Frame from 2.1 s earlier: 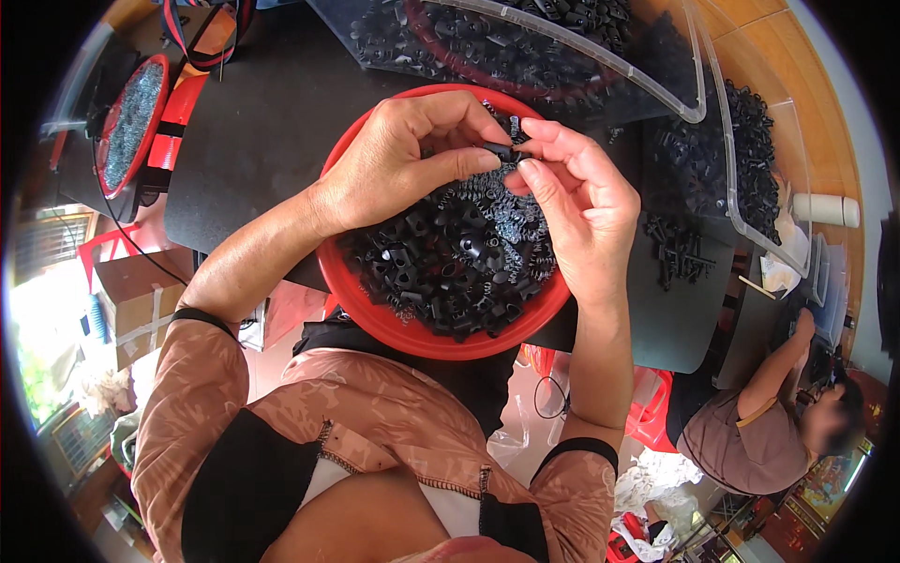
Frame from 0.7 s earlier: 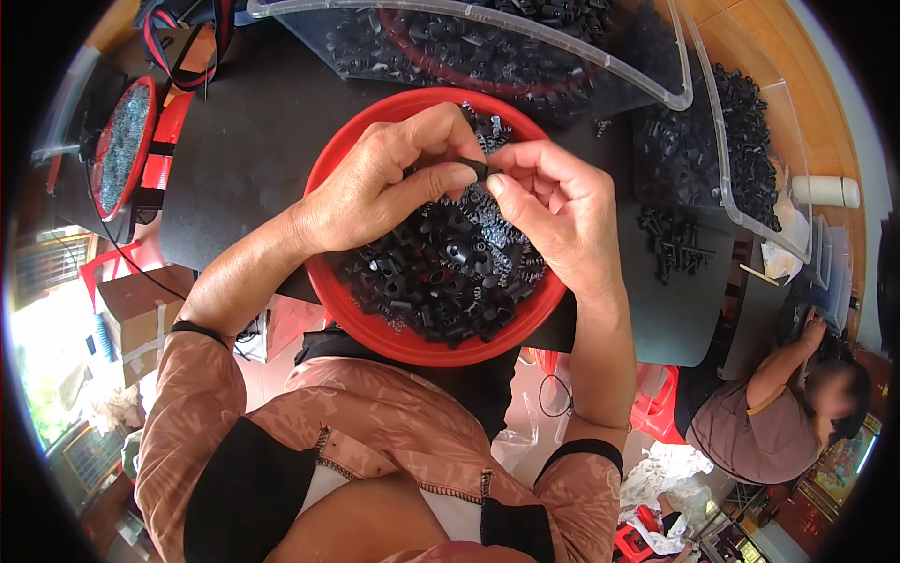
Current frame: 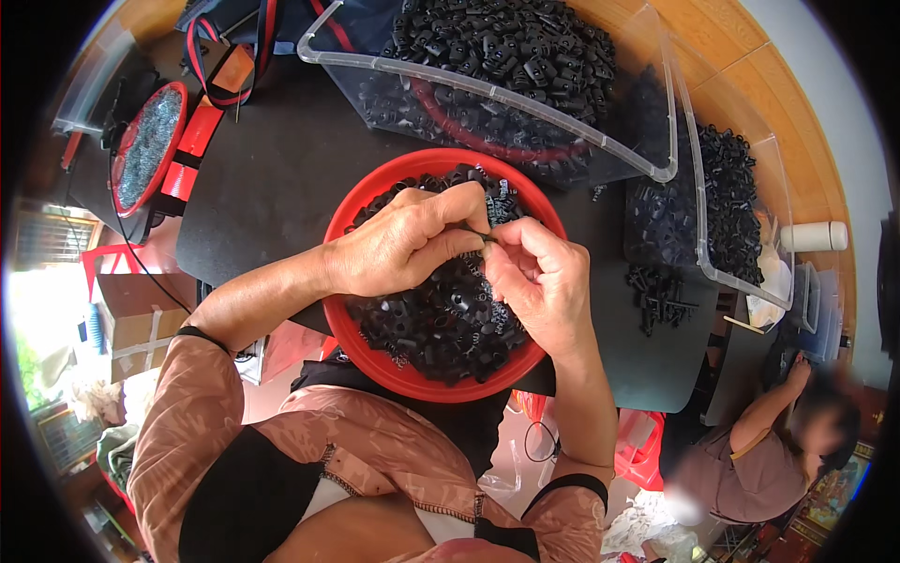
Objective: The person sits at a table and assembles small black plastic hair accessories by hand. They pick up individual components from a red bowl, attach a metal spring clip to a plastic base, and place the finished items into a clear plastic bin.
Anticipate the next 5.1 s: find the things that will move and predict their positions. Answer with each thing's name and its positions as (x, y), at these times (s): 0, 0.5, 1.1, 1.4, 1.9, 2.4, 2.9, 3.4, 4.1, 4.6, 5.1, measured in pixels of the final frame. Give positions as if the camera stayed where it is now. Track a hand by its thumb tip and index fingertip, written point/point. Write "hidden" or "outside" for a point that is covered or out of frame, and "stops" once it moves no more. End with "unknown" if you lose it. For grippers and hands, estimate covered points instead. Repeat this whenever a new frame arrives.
black plastic clip piece: (481, 236) (492, 226) (493, 239) (485, 210) hidden hidden hidden hidden hidden hidden hidden
small metal spring: hidden hidden hidden hidden hidden hidden (511, 216) (531, 204) (485, 230) (523, 217) (508, 212)
left hand: (473, 244)/(473, 237) (479, 228)/(484, 231) (484, 238)/(487, 234) (477, 214)/(484, 206) (279, 80)/(285, 14) (442, 533)/(468, 554) (478, 292)/(496, 263) (466, 245)/(466, 227) (471, 229)/(480, 213) (460, 286)/(466, 258) (472, 230)/(477, 217)
right hand: (483, 256)/(487, 251) (492, 243)/(490, 241) (489, 252)/(496, 251) (544, 207)/(528, 224) (539, 204)/(531, 209) (472, 319)/(467, 309) (524, 226)/(522, 212) (538, 211)/(540, 202) (484, 248)/(493, 235) (520, 214)/(529, 230) (512, 219)/(517, 215)

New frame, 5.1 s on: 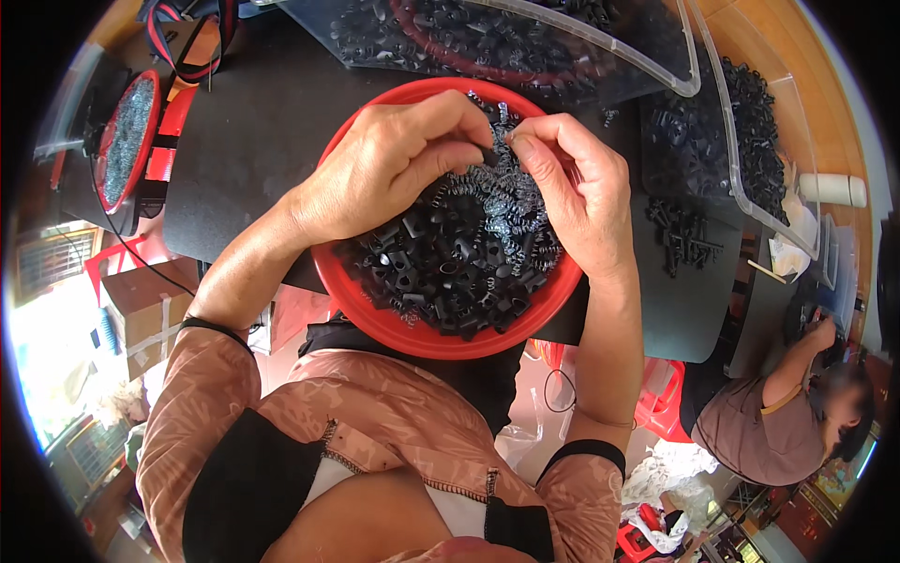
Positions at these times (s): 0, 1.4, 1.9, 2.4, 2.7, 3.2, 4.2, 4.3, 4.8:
small metal spring: (509, 137) (499, 148) (499, 152) (498, 151) (497, 152) (497, 149) (496, 152) (496, 150) (535, 142)
left hand: (469, 159)/(473, 144) (488, 151)/(487, 114) (461, 143)/(489, 104) (481, 160)/(464, 145) (478, 158)/(469, 140) (480, 155)/(475, 142) (476, 161)/(470, 149) (470, 166)/(462, 156) (437, 80)/(426, 79)
right hand: (514, 143)/(519, 139) (502, 161)/(510, 153) (502, 161)/(510, 155) (500, 160)/(509, 155) (499, 160)/(508, 155) (497, 160)/(508, 157) (498, 162)/(506, 156) (506, 160)/(512, 155) (539, 141)/(538, 149)

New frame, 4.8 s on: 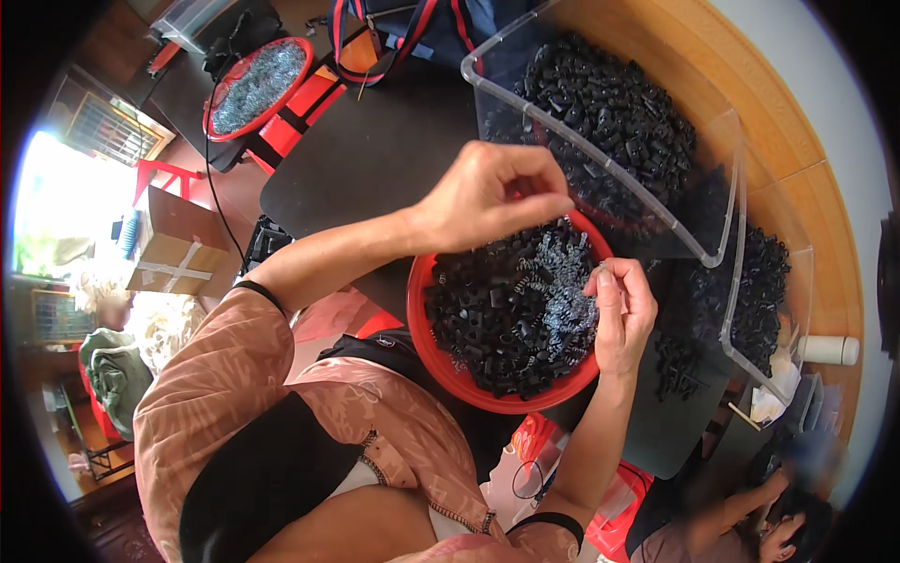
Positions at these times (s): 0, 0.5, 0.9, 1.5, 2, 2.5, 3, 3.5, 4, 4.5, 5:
small metal spring: (598, 270) (589, 270) (592, 268) (594, 267) (593, 268) (596, 271) (599, 269) (597, 267) (615, 261) (590, 230) (573, 242)
black plastic clip piece: hidden hidden hidden hidden hidden hidden hidden hidden hidden (553, 217) (564, 236)
left hand: (559, 206)/(549, 199) (361, 74)/(352, 72) (371, 76)/(358, 76) (365, 75)/(356, 71) (352, 101)/(368, 94) (349, 150)/(365, 146) (365, 69)/(363, 72) (372, 60)/(367, 55) (532, 212)/(543, 201) (543, 224)/(554, 214) (548, 238)/(563, 225)
right hand: (602, 270)/(598, 275) (595, 273)/(592, 278) (596, 271)/(593, 276) (599, 268)/(594, 272) (597, 270)/(593, 273) (602, 271)/(596, 276) (603, 269)/(597, 272) (603, 266)/(597, 268) (621, 258)/(604, 285) (593, 235)/(587, 244) (577, 249)/(581, 248)

